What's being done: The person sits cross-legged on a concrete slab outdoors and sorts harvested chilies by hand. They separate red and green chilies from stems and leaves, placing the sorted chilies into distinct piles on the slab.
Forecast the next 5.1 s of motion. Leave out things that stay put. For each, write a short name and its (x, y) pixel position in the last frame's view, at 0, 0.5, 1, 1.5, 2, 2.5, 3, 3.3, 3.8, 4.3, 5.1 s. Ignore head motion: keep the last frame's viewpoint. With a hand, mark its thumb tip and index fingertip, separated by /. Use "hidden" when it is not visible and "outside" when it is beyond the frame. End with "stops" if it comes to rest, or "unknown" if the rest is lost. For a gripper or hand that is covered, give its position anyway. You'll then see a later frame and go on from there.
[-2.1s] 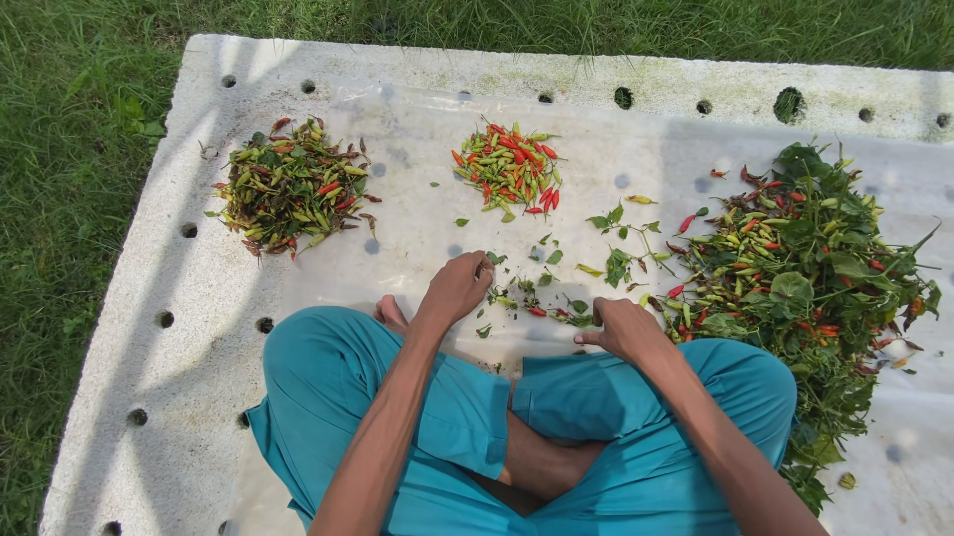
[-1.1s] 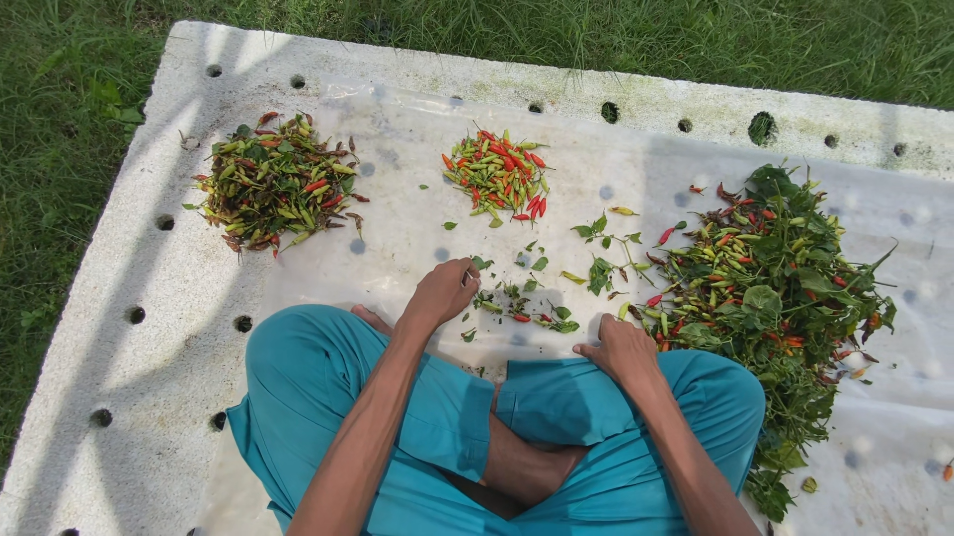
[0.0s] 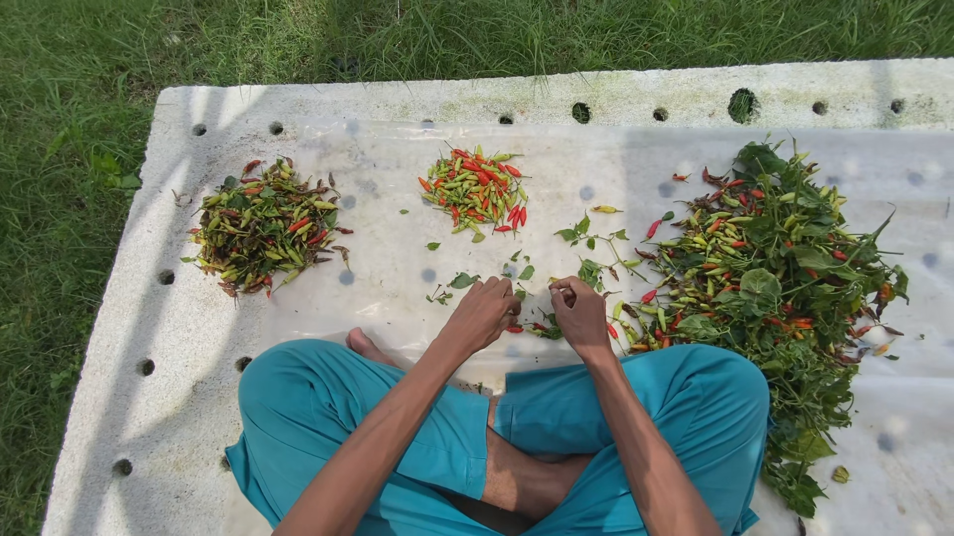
left hand: (509, 319)/(510, 312) (537, 324)/(540, 326) (516, 301)/(515, 305) (475, 271)/(477, 298) (495, 322)/(495, 316) (509, 319)/(495, 318) (520, 308)/(494, 307) (503, 301)/(491, 306) (330, 205)/(326, 221) (341, 200)/(341, 205) (448, 264)/(449, 268)
right hand: (554, 294)/(551, 290) (565, 290)/(559, 287) (571, 284)/(564, 281) (566, 287)/(560, 285) (553, 292)/(547, 289) (553, 295)/(547, 293) (551, 296)/(546, 294) (552, 296)/(547, 293) (560, 297)/(554, 301) (543, 295)/(540, 291) (471, 322)/(476, 320)

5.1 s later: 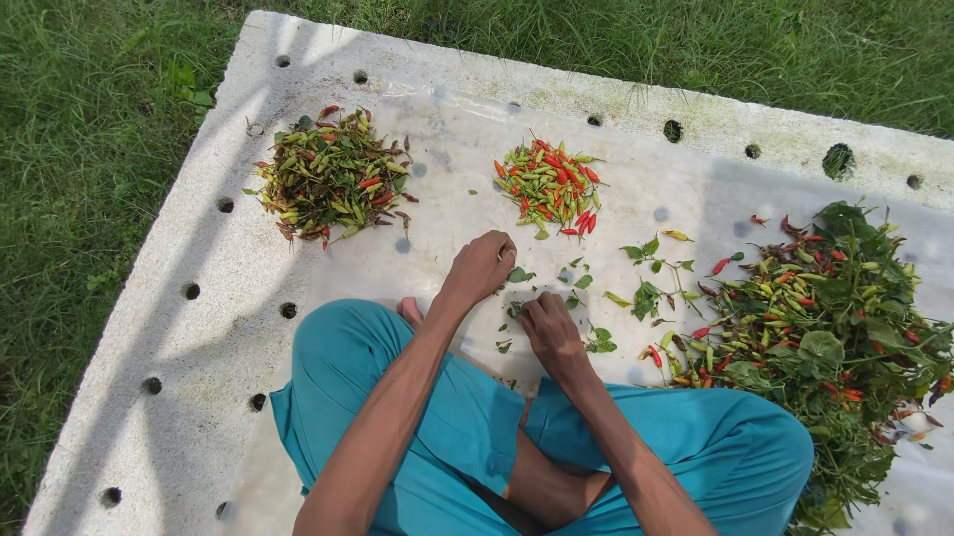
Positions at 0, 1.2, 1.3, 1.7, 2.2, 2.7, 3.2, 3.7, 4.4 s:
small red chili: hidden (579, 339) (579, 339) (585, 287) (594, 219) (589, 217) hidden hidden hidden
left hand: (512, 254)/(511, 258) (521, 263)/(520, 267) (522, 263)/(521, 266) (520, 259)/(520, 264) (509, 240)/(511, 248) (501, 231)/(503, 240) (523, 254)/(523, 258) stops
right hand: (520, 316)/(526, 316) (599, 338)/(583, 336) (581, 345)/(583, 337) (593, 327)/(596, 339) (601, 224)/(588, 214) (584, 219)/(579, 202) (619, 323)/(618, 316) (767, 262)/(804, 261) (791, 231)/(839, 224)

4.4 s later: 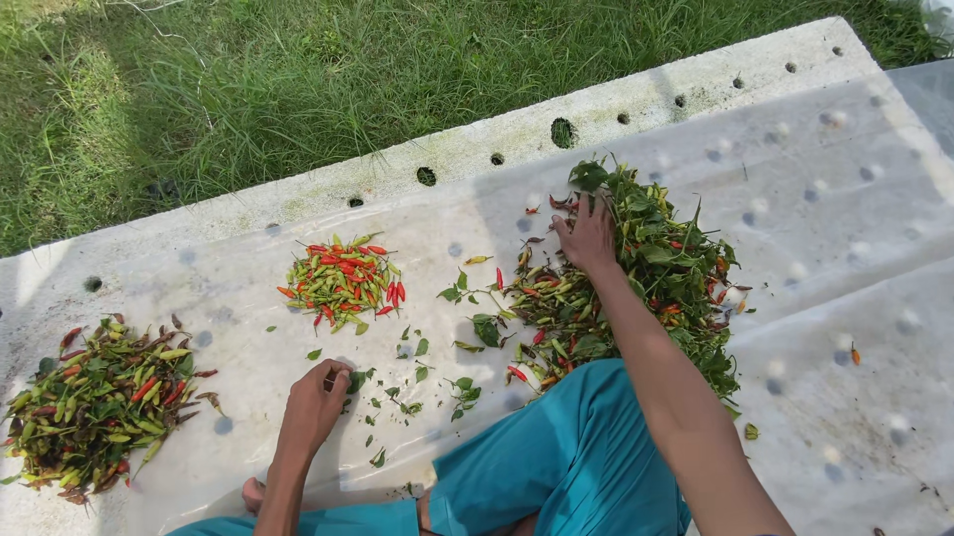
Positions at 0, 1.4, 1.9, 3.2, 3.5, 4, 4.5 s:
bunch of leafy chili stems: (626, 223) (576, 230) (521, 234) (384, 424) (384, 426) (391, 427) (386, 444)
left hand: (342, 375)/(352, 378) (350, 375)/(359, 374) (352, 368)/(360, 371) (326, 402)/(343, 375) (358, 394)/(369, 383) (381, 407)/(383, 381) (366, 399)/(371, 387)
right hand: (554, 216)/(584, 190) (585, 254)/(606, 228) (553, 262)/(559, 236) (437, 395)/(431, 376) (441, 363)/(435, 356) (453, 357)/(439, 339) (461, 351)/(442, 344)

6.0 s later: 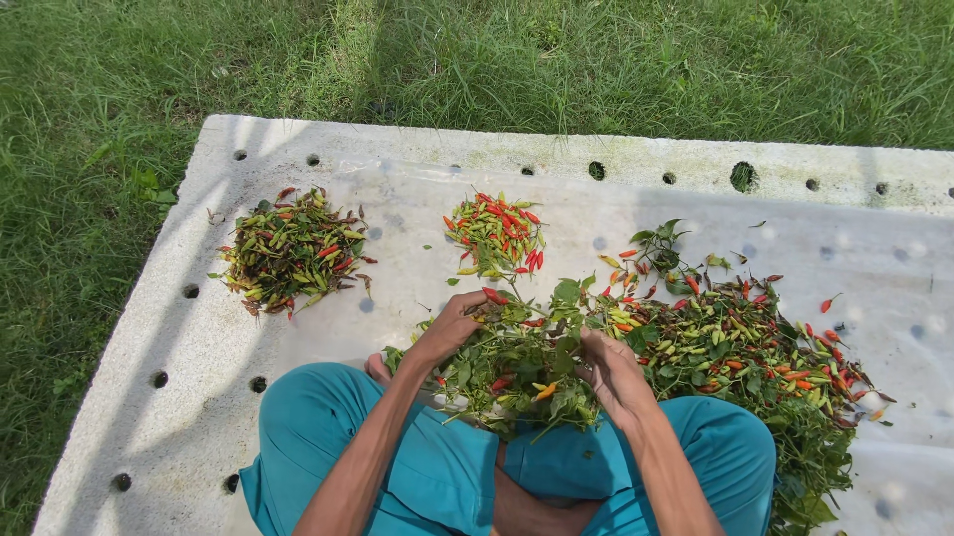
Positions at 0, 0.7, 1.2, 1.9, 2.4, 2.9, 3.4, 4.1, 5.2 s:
left hand: (491, 316)/(503, 307) (455, 273)/(477, 280) (495, 307)/(493, 316) (485, 318)/(485, 323) (475, 299)/(486, 303) (488, 305)/(483, 277) (498, 312)/(498, 329) (478, 309)/(490, 310) (507, 308)/(522, 314)
right hand: (580, 333)/(574, 338) (594, 342)/(582, 335) (589, 349)/(582, 354) (583, 347)/(575, 350) (580, 352)/(573, 355) (585, 348)/(579, 349) (578, 352)/(569, 356) (580, 348)/(573, 354) (589, 341)/(584, 345)

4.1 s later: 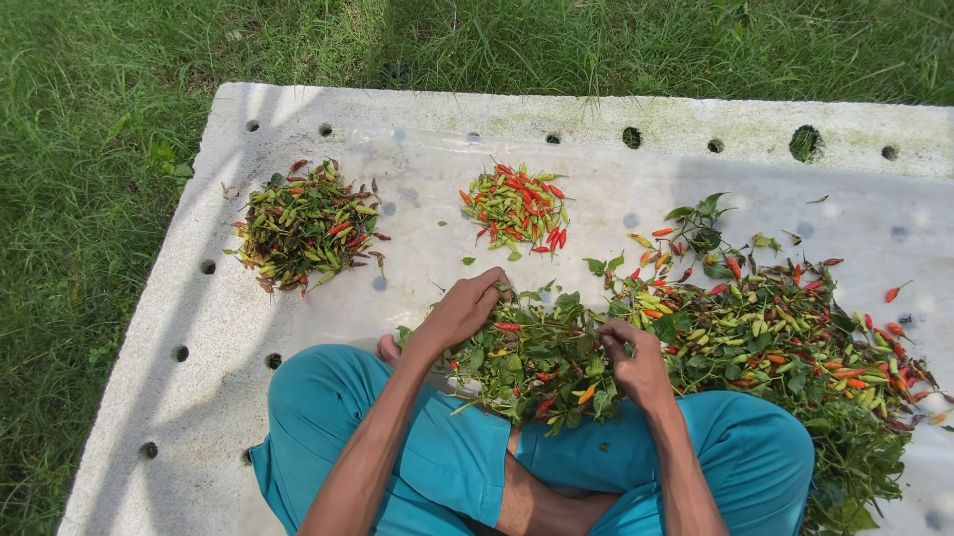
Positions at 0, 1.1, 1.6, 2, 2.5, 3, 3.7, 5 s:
bunch of leafy chili stems: (537, 360) (558, 349) (558, 346) (558, 348) (544, 353) (567, 346) (568, 343) (563, 349)
yellow-orange chili: hidden (549, 318) (533, 322) (521, 324) (507, 341) (514, 316) (492, 306) hidden
left hand: (493, 294)/(506, 294) (522, 297)/(538, 303) (548, 315)/(536, 316) (546, 317)/(527, 335) (515, 342)/(510, 341) (544, 324)/(549, 328) (503, 294)/(517, 277) (510, 317)/(507, 323)
right hand: (604, 336)/(595, 343) (614, 329)/(608, 334) (596, 347)/(595, 341) (589, 353)/(611, 363) (589, 347)/(588, 355) (596, 356)/(596, 351) (590, 337)/(594, 334) (601, 352)/(597, 353)

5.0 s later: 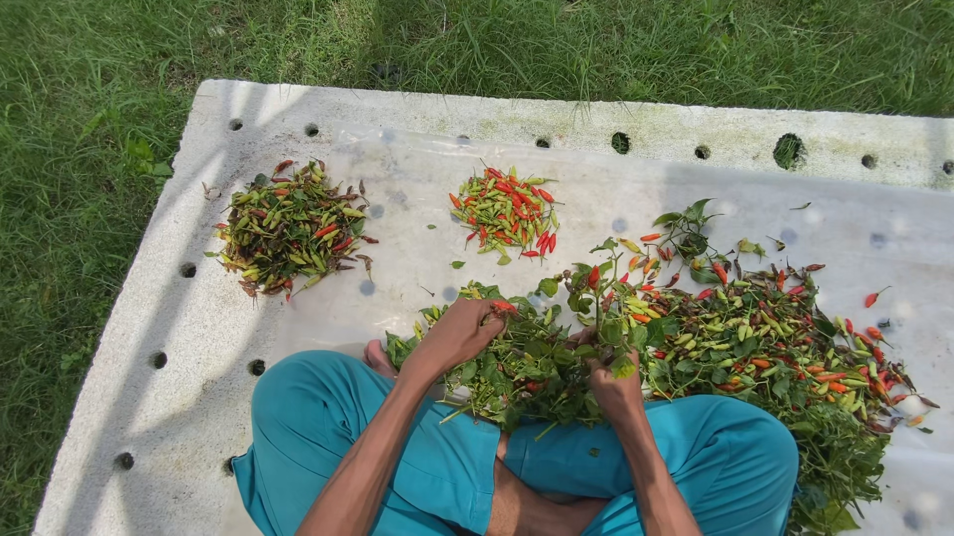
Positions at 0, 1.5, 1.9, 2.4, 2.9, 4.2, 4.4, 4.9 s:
left hand: (499, 323)/(495, 328) (537, 330)/(531, 353) (522, 343)/(516, 349) (517, 330)/(533, 318) (513, 300)/(513, 320) (511, 325)/(513, 334) (511, 327)/(510, 327) (439, 266)/(450, 262)
right hand: (589, 358)/(585, 358) (567, 359)/(564, 346) (559, 357)/(561, 348) (575, 348)/(578, 343) (588, 355)/(571, 342) (583, 370)/(571, 364) (583, 368)/(568, 368) (601, 363)/(598, 372)

